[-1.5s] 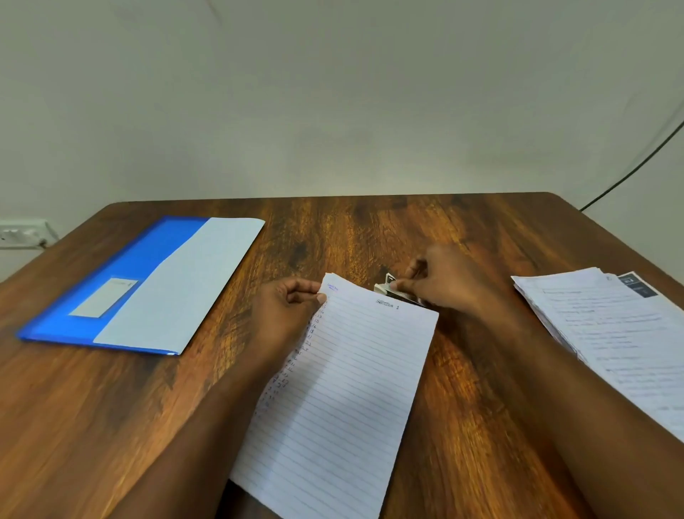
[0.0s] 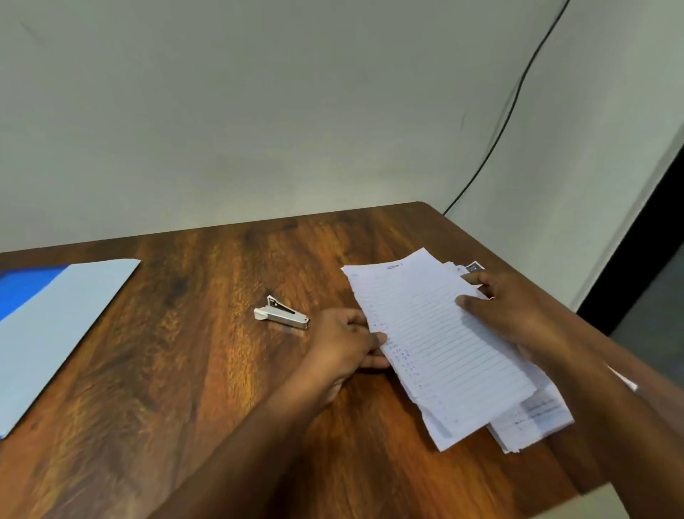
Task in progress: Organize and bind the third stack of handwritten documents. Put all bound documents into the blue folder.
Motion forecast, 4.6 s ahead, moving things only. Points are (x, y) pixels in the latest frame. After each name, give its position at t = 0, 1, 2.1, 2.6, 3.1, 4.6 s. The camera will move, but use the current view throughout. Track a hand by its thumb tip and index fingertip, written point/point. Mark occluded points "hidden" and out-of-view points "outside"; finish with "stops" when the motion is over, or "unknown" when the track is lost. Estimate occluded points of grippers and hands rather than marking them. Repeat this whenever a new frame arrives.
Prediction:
small metal stapler: (281, 314) (281, 314) (281, 314) (281, 314) (299, 296) (382, 264)
stapled set of lined sheets: (438, 342) (475, 321) (466, 335) (410, 341) stops
left hand: (383, 338)/(383, 329) (424, 325)/(399, 301) (416, 327)/(387, 296) (225, 331)/(192, 298) (199, 342)/(166, 313) (209, 323)/(173, 296)
right hand: (457, 296)/(454, 283) (476, 299)/(492, 295) (448, 302)/(471, 279) (274, 330)/(306, 321) (303, 305)/(311, 305) (232, 302)/(256, 292)

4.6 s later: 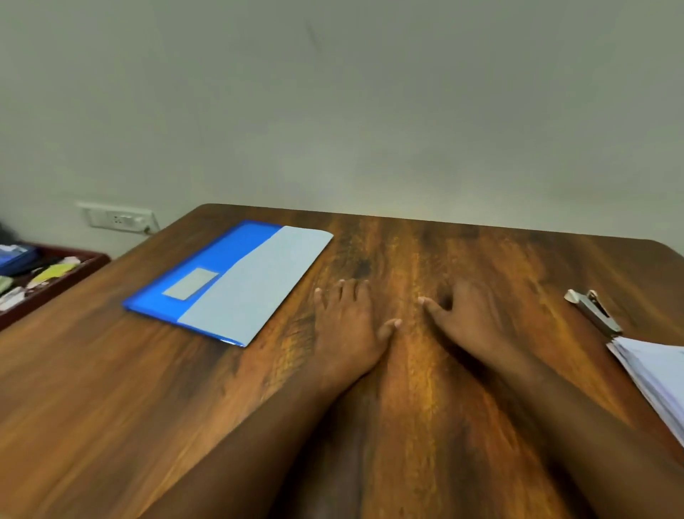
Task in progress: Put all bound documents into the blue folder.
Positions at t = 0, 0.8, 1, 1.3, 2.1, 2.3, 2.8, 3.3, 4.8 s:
blue plastic folder with white flap: (237, 278) (220, 272) (221, 272) (248, 280) (370, 319) (399, 332) (448, 358) (436, 337) (444, 347)
left hand: (402, 312)/(371, 276) (274, 311)/(229, 285) (275, 312)/(235, 292) (293, 325)/(258, 304) (424, 395)/(380, 363) (447, 420)/(403, 370) (397, 446)/(392, 371) (386, 364)/(364, 306) (367, 315)/(361, 298)
right hand: (420, 298)/(441, 295) (282, 299)/(276, 267) (282, 308)/(276, 277) (300, 312)/(300, 298) (434, 363)/(428, 351) (456, 377)/(457, 371) (465, 412)/(466, 400) (469, 346)/(477, 309) (506, 317)/(504, 312)

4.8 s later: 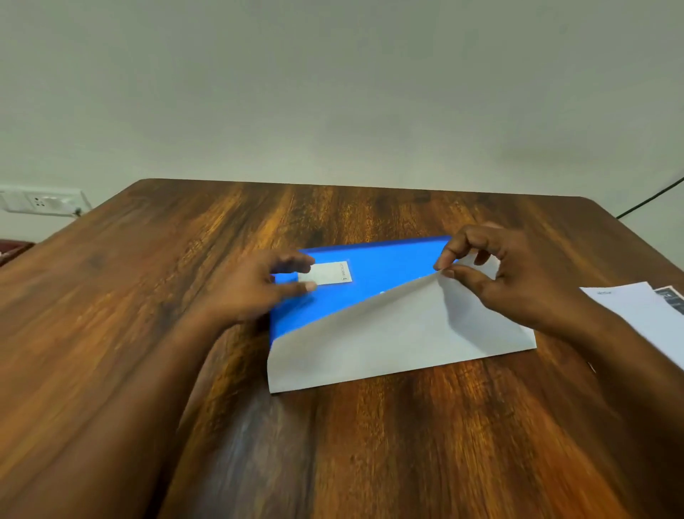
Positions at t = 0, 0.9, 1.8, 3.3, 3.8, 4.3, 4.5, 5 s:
stapled set of lined sheets: (647, 319) (647, 319) (647, 319) outside outside outside outside outside
thick stack of handwritten documents: (652, 323) (652, 323) (652, 323) outside outside outside outside outside
blue plastic folder with white flap: (390, 305) (342, 303) (326, 314) stops
left hand: (316, 282)/(311, 266) (387, 370)/(320, 327) (411, 367)/(351, 327) (666, 380)/(598, 310) (644, 344)/(601, 328) (649, 358)/(625, 352) (637, 365)/(619, 345) (627, 340)/(618, 318)
right hand: (447, 271)/(444, 266) (542, 322)/(528, 311) (435, 364)/(444, 303) outside outside outside outside outside

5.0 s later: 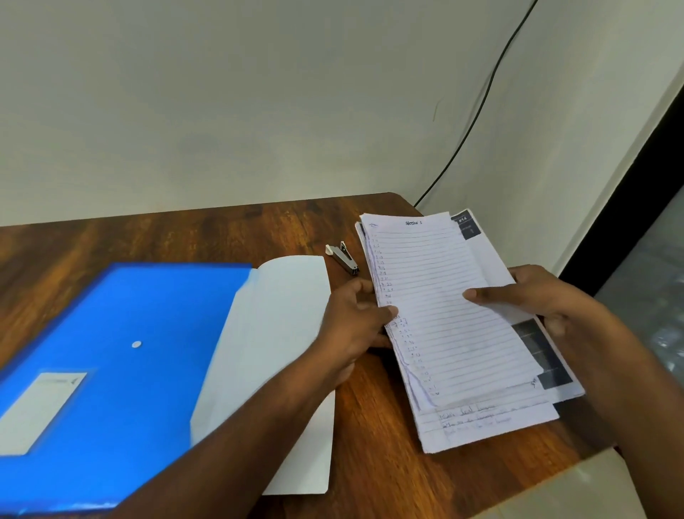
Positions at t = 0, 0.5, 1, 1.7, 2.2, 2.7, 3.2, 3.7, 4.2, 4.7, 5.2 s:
stapled set of lined sheets: (444, 305) (398, 298) (329, 313) (292, 318) (293, 327) (291, 334) (296, 336) (291, 333) (254, 324) (231, 361) (237, 365)
thick stack of handwritten documents: (462, 330) (419, 325) (348, 341) (308, 347) (307, 351) (310, 356) (315, 358) (310, 353) (264, 354) (235, 389) (238, 394)
blue plastic folder with white flap: (123, 367) (123, 367) (123, 367) (123, 367) (123, 367) (123, 367) (123, 369) (118, 368) (108, 368) (113, 364) (122, 359)
left hand: (394, 311)/(389, 293) (333, 295)/(337, 286) (271, 314)/(275, 301) (248, 343)/(245, 320) (244, 359)/(224, 338) (218, 330)/(197, 306) (205, 339)/(185, 345) (175, 325)/(182, 312) (138, 316)/(162, 303) (146, 319)/(172, 308) (173, 321)/(193, 297)
right hand: (467, 298)/(474, 290) (441, 296)/(420, 278) (378, 317)/(353, 294) (343, 338)/(328, 299) (337, 344)/(333, 306) (339, 349)/(332, 309) (339, 350)/(333, 316) (340, 330)/(329, 312) (308, 336)/(305, 313) (277, 373)/(278, 344) (280, 384)/(278, 355)

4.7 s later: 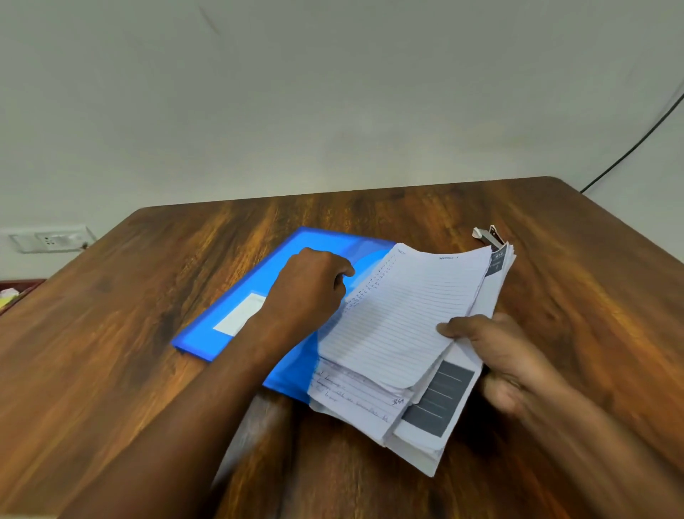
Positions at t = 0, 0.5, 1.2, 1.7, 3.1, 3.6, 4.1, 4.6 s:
stapled set of lined sheets: (406, 314) (410, 318) (388, 302) (377, 315) hidden hidden hidden hidden
thick stack of handwritten documents: (408, 337) (410, 342) (385, 320) (374, 331) (354, 309) (360, 303) (351, 296) (347, 284)
blue plastic folder with white flap: (299, 305) (304, 303) (321, 290) (318, 288) (305, 295) (309, 292) (311, 297) (317, 298)
left hand: (334, 272)/(350, 266) (350, 277)/(363, 260) (333, 275)/(358, 259) (342, 300)/(349, 281) (315, 305)/(311, 320) (321, 307)/(318, 322) (335, 312)/(331, 328) (350, 313)/(346, 324)
right hand: (437, 335)/(436, 310) (440, 345)/(435, 320) (400, 322)/(405, 303) (384, 342)/(382, 326) (363, 316)/(364, 301) (390, 304)/(389, 301) (370, 303)/(371, 297) (370, 307)/(362, 303)

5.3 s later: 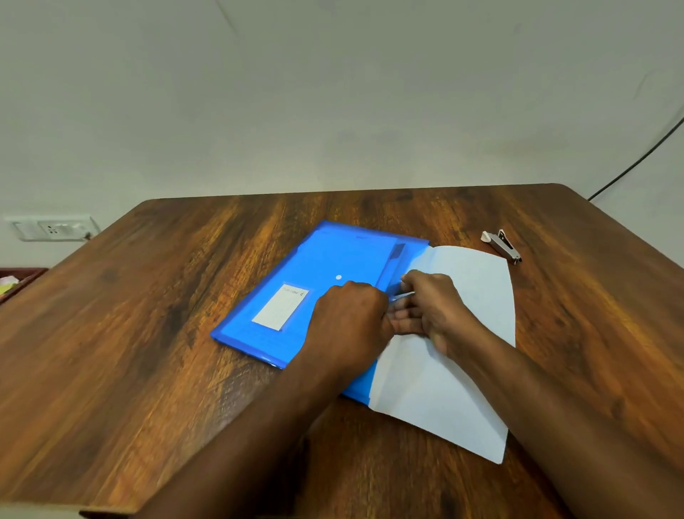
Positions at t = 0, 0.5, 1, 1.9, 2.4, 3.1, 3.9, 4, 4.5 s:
thick stack of handwritten documents: (358, 276) (333, 301) (333, 301) hidden hidden hidden hidden hidden hidden
blue plastic folder with white flap: (331, 300) (332, 302) (330, 303) (350, 312) (352, 314) (364, 324) (382, 327) (381, 326) (393, 321)
left hand: (393, 308)/(379, 314) (327, 299)/(292, 268) (325, 305)/(280, 286) (311, 313)/(271, 304) (299, 318)/(267, 316) (292, 334)/(271, 316) (374, 379)/(367, 366) (336, 330)/(322, 313) (296, 334)/(266, 318)
right hand: (401, 288)/(392, 296) (377, 315)/(403, 281) (381, 315)/(392, 293) (475, 287)/(509, 283) (470, 291)/(501, 288) (492, 246)/(506, 245) (421, 260)/(413, 254) (419, 268)/(411, 259) (410, 277)/(402, 266)

